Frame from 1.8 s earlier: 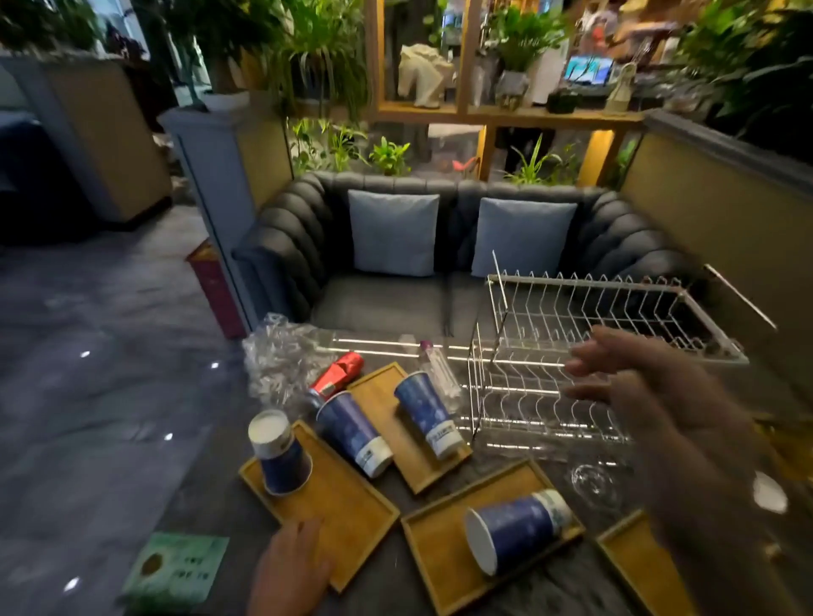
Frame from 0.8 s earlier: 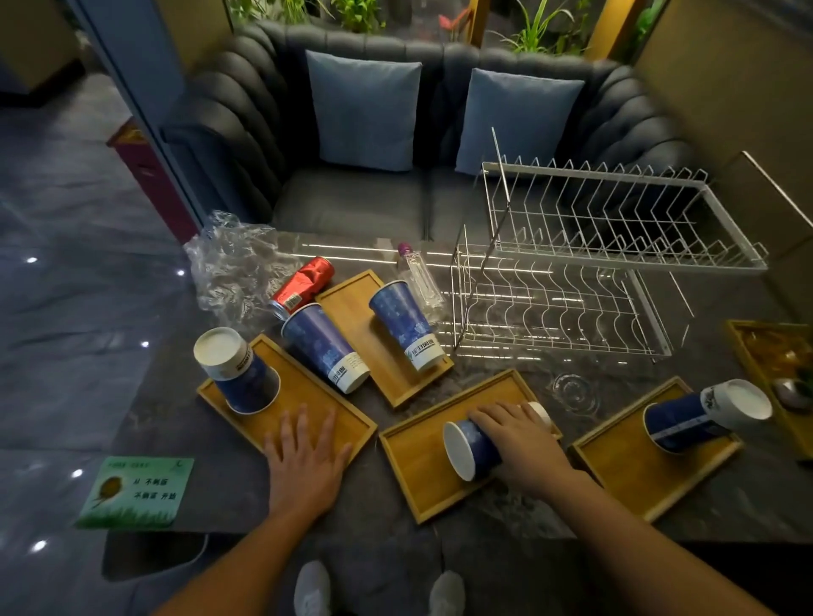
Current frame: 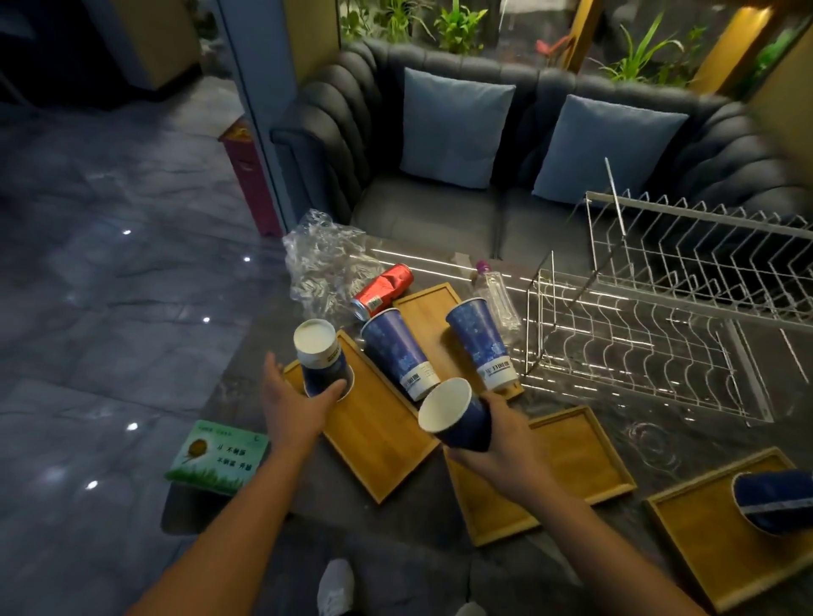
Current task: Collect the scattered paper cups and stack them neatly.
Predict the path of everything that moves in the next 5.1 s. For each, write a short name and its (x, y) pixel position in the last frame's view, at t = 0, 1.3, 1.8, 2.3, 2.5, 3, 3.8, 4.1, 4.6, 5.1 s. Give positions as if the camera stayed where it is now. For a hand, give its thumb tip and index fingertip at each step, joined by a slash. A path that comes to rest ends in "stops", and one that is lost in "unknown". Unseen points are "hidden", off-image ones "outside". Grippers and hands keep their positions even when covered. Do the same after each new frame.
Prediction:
blue paper cup: (460, 418) (424, 397) (482, 419) (612, 447) (627, 439) (621, 424) (630, 425) hidden hidden hidden
blue paper cup: (323, 359) (384, 374) (440, 371) (587, 382) (594, 376) hidden hidden hidden hidden hidden
blue paper cup: (777, 502) (777, 502) (777, 502) (777, 502) (788, 491) (760, 477) (600, 452) (572, 433) (464, 419) (328, 357)
left hand: (341, 384)/(273, 356) (390, 383)/(384, 348) (460, 404)/(427, 353) (626, 442)/(592, 392) (631, 427)/(596, 387) (618, 406)/(581, 386) (613, 425)/(584, 404) (600, 407)/(567, 372) (472, 414)/(445, 370) (283, 333)/(277, 311)
right hand: (447, 456)/(470, 397) (410, 422)/(428, 367) (458, 423)/(480, 395) (764, 490)/outside outside outside (729, 504)/(713, 471) (687, 485)/(674, 451) (542, 441)/(540, 419) (400, 381)/(428, 347)

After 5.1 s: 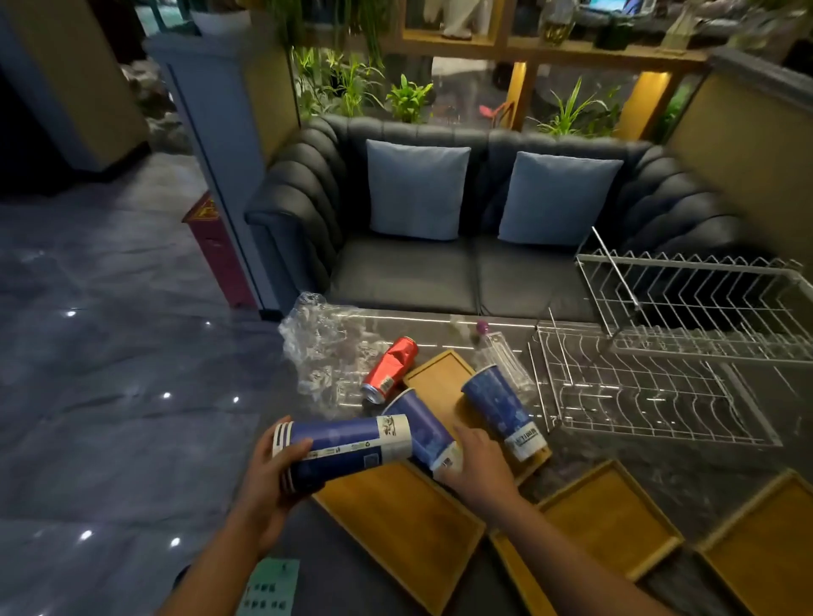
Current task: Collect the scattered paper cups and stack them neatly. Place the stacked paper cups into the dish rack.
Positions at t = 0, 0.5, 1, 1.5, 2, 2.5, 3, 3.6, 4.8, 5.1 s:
blue paper cup: (344, 448) (324, 432) (344, 435) hidden hidden hidden hidden hidden hidden hidden
blue paper cup: (423, 431) (442, 425) (408, 440) (400, 436) (370, 433) (361, 421) hidden hidden hidden hidden
blue paper cup: (503, 411) (503, 411) (503, 411) (503, 411) (494, 406) (480, 431) (427, 441) (450, 442) (766, 214) (714, 225)
left hand: (312, 447)/(296, 418) (289, 420)/(278, 401) (352, 406)/(349, 392) (376, 430)/(360, 390) (346, 427)/(330, 398) (337, 407)/(327, 384) (388, 422)/(379, 394) (418, 432)/(402, 394) (495, 406)/(475, 382) (492, 414)/(472, 393)
right hand: (434, 471)/(453, 426) (458, 460)/(466, 420) (445, 460)/(441, 417) (459, 435)/(463, 405) (511, 442)/(516, 398) (508, 467)/(497, 416) (460, 467)/(458, 417) (482, 443)/(500, 403) (751, 212)/(763, 195) (684, 227)/(710, 208)

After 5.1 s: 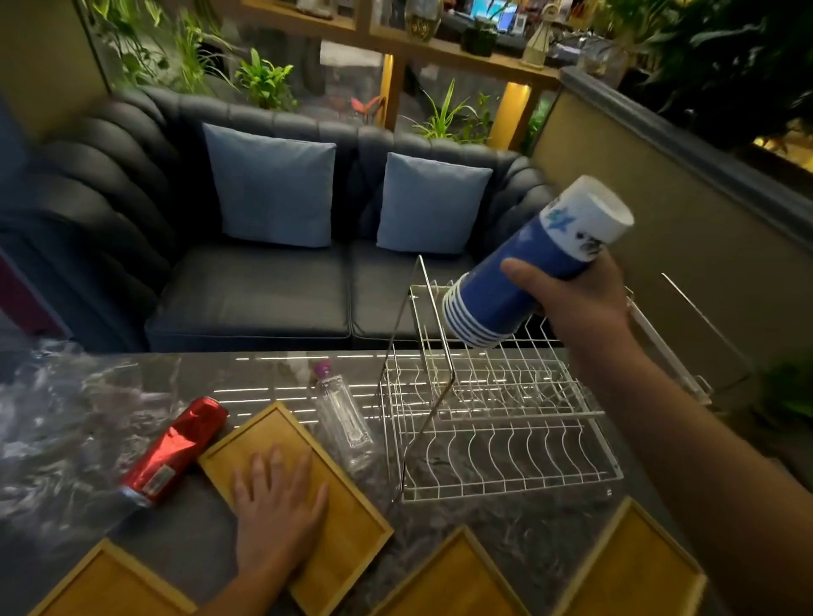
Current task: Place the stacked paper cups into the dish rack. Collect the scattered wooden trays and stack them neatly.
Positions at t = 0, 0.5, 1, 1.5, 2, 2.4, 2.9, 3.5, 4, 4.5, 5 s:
blue paper cup: (539, 264) (483, 291) (485, 302) stops
wooden tray: (299, 505) (299, 505) (299, 505) (299, 505) (299, 505) (299, 505) (302, 507) (288, 522) (289, 535) (319, 550) outside
left hand: (322, 491)/(303, 460) (324, 487)/(304, 454) (324, 483)/(303, 446) (323, 486)/(303, 450) (291, 522)/(278, 480) outside/(78, 580) (48, 611)/(53, 595) outside/(72, 581) (265, 553)/(276, 566) (275, 574)/(286, 585) outside
right hand: (506, 266)/(534, 243) (450, 295)/(485, 269) (460, 332)/(485, 290) (453, 329)/(485, 291) (520, 377)/(529, 363) (373, 570)/(374, 561) (373, 537)/(391, 535) (369, 551)/(378, 575) (359, 565)/(358, 584) (370, 585)/(369, 592) outside

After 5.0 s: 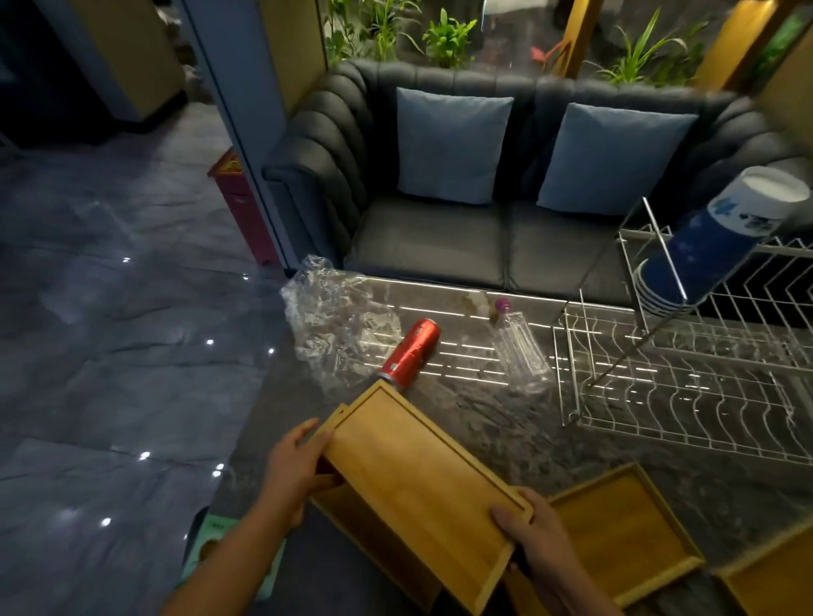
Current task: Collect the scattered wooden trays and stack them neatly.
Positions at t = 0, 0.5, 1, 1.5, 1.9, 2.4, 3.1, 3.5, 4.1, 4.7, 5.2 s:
wooden tray: (424, 492) (381, 499) (376, 500) (381, 490) (381, 485) (382, 478) (442, 433) (462, 477) (504, 486) (513, 514) (448, 528)
wooden tray: (375, 540) hidden hidden hidden hidden hidden (430, 445) (462, 518) (540, 541) hidden hidden
wooden tray: (606, 540) (606, 540) (606, 540) (606, 540) (606, 540) (606, 540) (606, 540) (606, 540) (606, 540) (606, 540) (577, 549)
left hand: (330, 432)/(329, 431) (297, 445)/(301, 456) (300, 448)/(300, 453) (310, 446)/(307, 443) (318, 441)/(309, 445) (312, 438)/(305, 437) (396, 397)/(419, 407) (478, 458)/(459, 454) (509, 532)/(475, 478) (504, 526)/(471, 486) (440, 545)/(419, 511)
right hand: (482, 503)/(494, 502) (445, 511)/(471, 495) (453, 524)/(485, 507) (456, 515)/(467, 512) (446, 514)/(468, 501) (443, 502)/(464, 491) (477, 508)/(498, 482) (511, 547)/(511, 535) (636, 523)/(619, 478) (594, 560)/(589, 555) (592, 496)/(571, 474)

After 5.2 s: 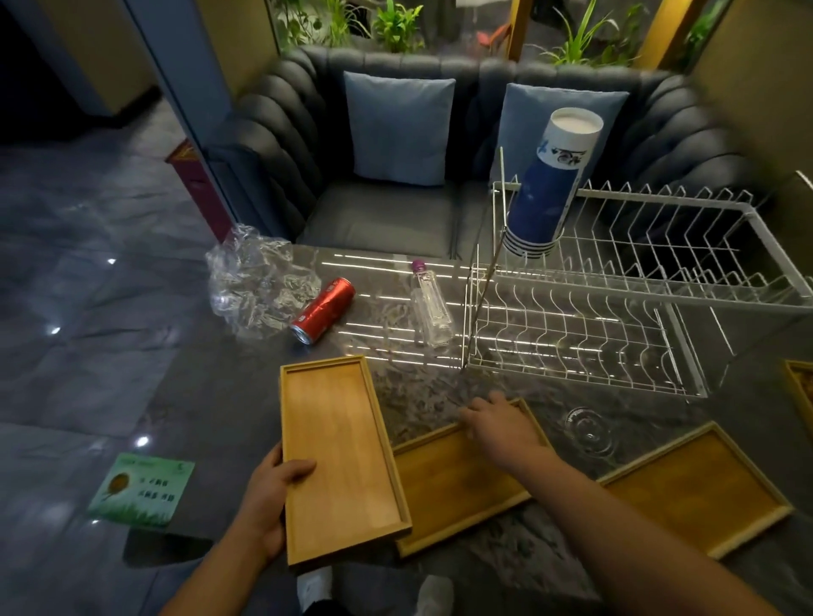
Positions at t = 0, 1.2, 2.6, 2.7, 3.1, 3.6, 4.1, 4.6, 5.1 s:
wooden tray: (340, 457) (328, 470) hidden hidden hidden hidden hidden hidden hidden
wooden tray: (464, 476) (395, 442) (412, 457) (412, 460) (414, 460) (410, 458) (409, 460) (412, 461) (377, 407)
wooden tray: (694, 498) (694, 498) (694, 498) (694, 498) (694, 498) (674, 505) (679, 508) (597, 491) (429, 461)
left hand: (315, 462)/(307, 438) (333, 462)/(323, 434) (386, 444)/(361, 422) (383, 446)/(360, 425) (380, 443)/(370, 426) (383, 451)/(364, 418) (380, 455)/(365, 425) (382, 456)/(364, 424) (386, 451)/(380, 423)
right hand: (473, 426)/(460, 409) (434, 428)/(430, 412) (451, 481)/(458, 440) (451, 482)/(460, 442) (490, 468)/(492, 450) (680, 555)/(686, 580) (693, 567)/(704, 587) (640, 567)/(649, 548) (473, 507)/(472, 477)

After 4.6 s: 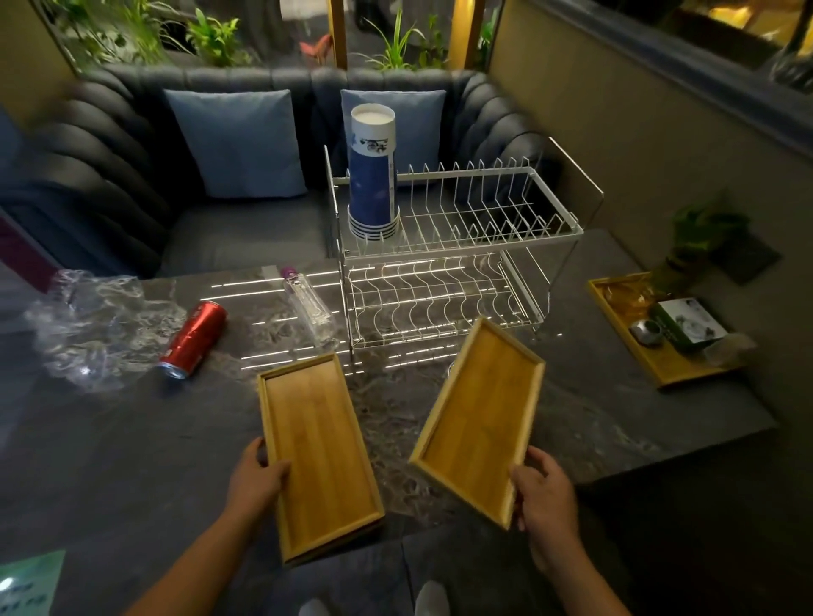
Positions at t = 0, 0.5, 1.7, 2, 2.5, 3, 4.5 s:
wooden tray: (320, 455) (267, 413) hidden hidden hidden hidden hidden
wooden tray: (480, 420) (327, 450) (313, 446) (313, 447) (311, 447) (309, 446) (361, 457)
left hand: (288, 460)/(264, 437) (285, 450)/(275, 427) (283, 467)/(264, 441) (286, 468)/(280, 451) (287, 467)/(280, 456) (278, 466)/(276, 455) (330, 478)/(312, 455)
right hand: (512, 462)/(517, 446) (377, 470)/(371, 444) (362, 454)/(358, 433) (356, 452)/(363, 438) (349, 449)/(356, 444) (347, 449)/(350, 453) (400, 473)/(404, 446)

